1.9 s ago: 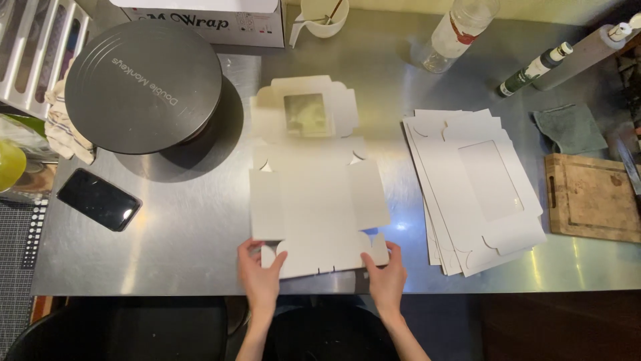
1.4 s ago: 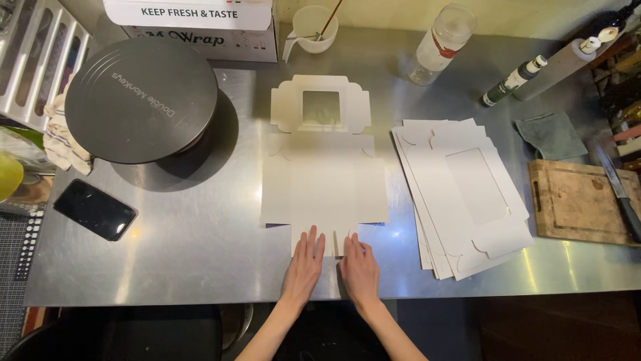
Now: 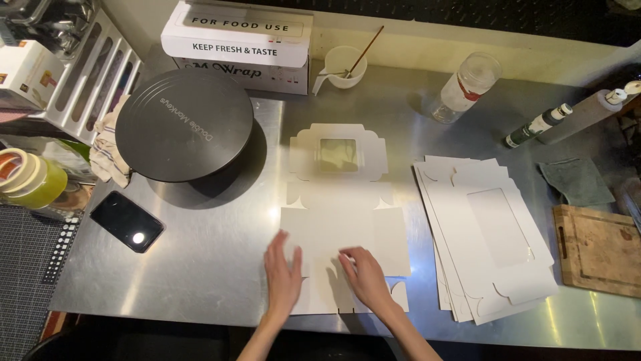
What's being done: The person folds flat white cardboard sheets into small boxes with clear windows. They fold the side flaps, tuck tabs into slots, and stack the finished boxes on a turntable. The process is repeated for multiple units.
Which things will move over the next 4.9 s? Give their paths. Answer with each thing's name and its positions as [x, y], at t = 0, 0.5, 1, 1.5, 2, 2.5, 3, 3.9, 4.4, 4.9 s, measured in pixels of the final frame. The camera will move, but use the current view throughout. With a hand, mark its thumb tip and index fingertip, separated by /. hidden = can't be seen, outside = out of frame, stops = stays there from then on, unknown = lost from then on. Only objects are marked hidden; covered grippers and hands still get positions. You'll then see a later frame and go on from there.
small white cardboard box with square window: [343, 219] [346, 222] [345, 226] [333, 227] [328, 251] [339, 254] [336, 248] [339, 238] [340, 238] [343, 229]
left hand: [298, 250]/[289, 236] [289, 192]/[277, 184] [311, 192]/[286, 182] [304, 190]/[299, 187] [319, 224]/[317, 226] [300, 176]/[283, 173] [304, 181]/[308, 174] [331, 153]/[334, 147] [321, 147]/[315, 131] [295, 192]/[296, 193]
right hand: [339, 256]/[340, 254] [319, 221]/[329, 221] [312, 226]/[315, 231] [372, 211]/[376, 222] [348, 223]/[348, 224] [387, 203]/[399, 203] [382, 190]/[382, 183] [357, 157]/[355, 148] [357, 158]/[362, 135] [294, 257]/[298, 236]

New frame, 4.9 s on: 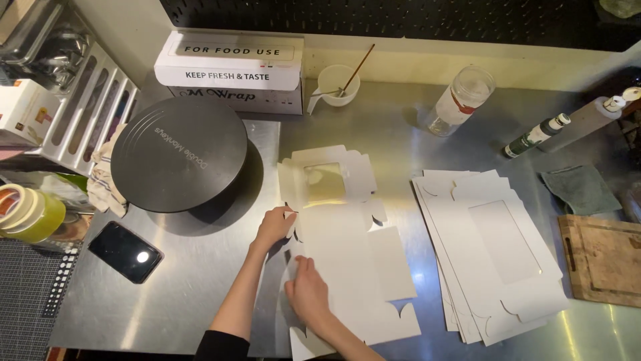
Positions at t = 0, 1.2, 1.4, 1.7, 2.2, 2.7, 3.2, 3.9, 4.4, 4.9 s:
small white cardboard box with square window: [343, 251] [349, 271] [350, 275] [352, 267] [349, 263] [343, 255] [320, 256] [312, 247] [323, 238] [324, 229]
left hand: [292, 215]/[294, 215] [303, 265]/[299, 258] [307, 270]/[304, 260] [321, 248]/[305, 220] [317, 226]/[306, 221] [311, 277]/[308, 270] [358, 280]/[360, 275] [344, 267]/[345, 251] [361, 262]/[361, 246] [360, 253]/[362, 237]
right hand: [294, 282]/[297, 260] [299, 295]/[300, 265] [328, 276]/[324, 272] [391, 249]/[408, 228] [368, 231]/[375, 219] [379, 247]/[383, 229] [371, 238]/[372, 240] [353, 233]/[351, 243] [364, 236]/[362, 247] [361, 232]/[365, 237]

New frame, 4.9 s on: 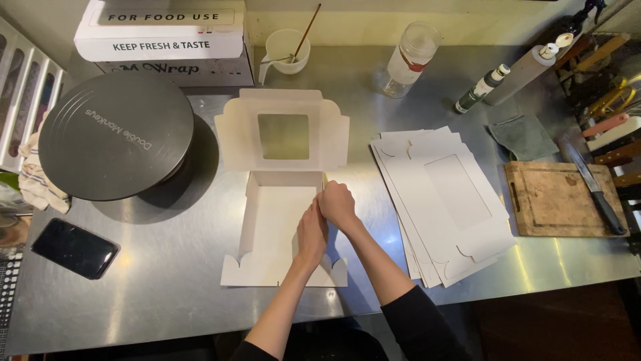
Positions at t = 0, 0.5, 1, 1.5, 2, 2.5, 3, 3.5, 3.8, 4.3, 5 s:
small white cardboard box with square window: [285, 198] [286, 208] [283, 202] [281, 206] [286, 204] [278, 205] [278, 199] [274, 195] [275, 205] [242, 237] [80, 85]
left hand: [323, 216]/[324, 201] [330, 219]/[321, 211] [326, 208]/[323, 206] [318, 225]/[324, 236] [281, 277]/[288, 278] [253, 276]/[252, 260] [252, 271]/[252, 258] [230, 234]/[224, 221] [243, 178]/[249, 194] [221, 248]/[217, 238] [64, 125]/[67, 138]
right hand: [324, 196]/[328, 201] [344, 212]/[352, 212] [366, 249]/[369, 244] [336, 250]/[329, 249] [309, 231]/[306, 222] [265, 242]/[257, 248] [262, 243]/[266, 254] [290, 201]/[283, 212] [313, 180]/[315, 190] [289, 216]/[279, 178] [364, 200]/[361, 192]

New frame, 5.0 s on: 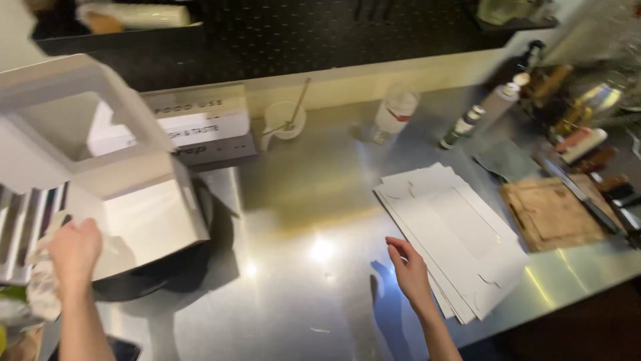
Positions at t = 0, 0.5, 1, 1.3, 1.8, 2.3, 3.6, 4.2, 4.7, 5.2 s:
small white cardboard box with square window: [115, 191] [123, 173] stops
large white cardboard box with rectangular window: [456, 236] [456, 236] [464, 229] [513, 215] [349, 270] [329, 317] [334, 308] [333, 298] [337, 293] [344, 287]
right hand: [393, 249]/[387, 242] [491, 258]/[513, 253] [482, 239]/[511, 222] [516, 239]/[518, 230] [404, 217]/[407, 198] [364, 234]/[377, 223] [328, 218]/[325, 211] [325, 222]/[326, 221] [346, 190]/[344, 190] [313, 302]/[300, 282]

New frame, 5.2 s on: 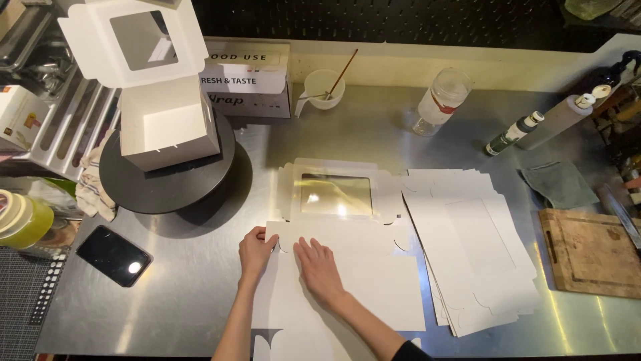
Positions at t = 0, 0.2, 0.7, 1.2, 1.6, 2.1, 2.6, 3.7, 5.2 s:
large white cardboard box with rectangular window: [339, 261] [337, 265] [336, 268] [336, 271] [328, 250] [349, 280] [373, 282] [326, 256] [314, 219]
left hand: [276, 238]/[273, 233] [292, 240]/[288, 233] [272, 241]/[274, 235] [289, 254]/[289, 243] [252, 307]/[253, 288] [274, 249]/[308, 241] [314, 253]/[309, 239] [269, 302]/[264, 300] [280, 311]/[289, 303]
right hand: [306, 266]/[298, 244] [300, 273]/[293, 252] [389, 245]/[402, 245] [368, 242]/[367, 239] [411, 213]/[411, 211] [333, 264]/[329, 249] [324, 286]/[316, 266] [391, 271]/[403, 276] [370, 306]/[372, 283]

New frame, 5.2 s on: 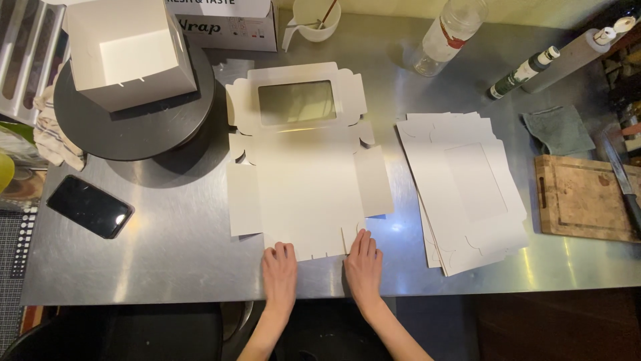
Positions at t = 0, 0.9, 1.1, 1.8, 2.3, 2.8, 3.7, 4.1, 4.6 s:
large white cardboard box with rectangular window: [306, 168] [314, 162] [311, 159] [311, 179] [328, 181] [338, 185] [317, 217] [304, 223] [300, 214]
left hand: [273, 261]/[282, 252] [308, 235]/[301, 235] [310, 227]/[303, 228] [241, 219]/[218, 203] [251, 180]/[245, 174] [267, 172]/[268, 178] [263, 192]/[262, 198] [364, 213]/[361, 212] [354, 207]/[353, 204]
right hand: [362, 254]/[365, 232] [357, 233]/[350, 231] [355, 227]/[350, 228] [286, 201]/[281, 199] [284, 196]/[283, 203] [284, 201]/[283, 209] [373, 211]/[381, 203] [372, 220]/[361, 214] [364, 193]/[365, 195]

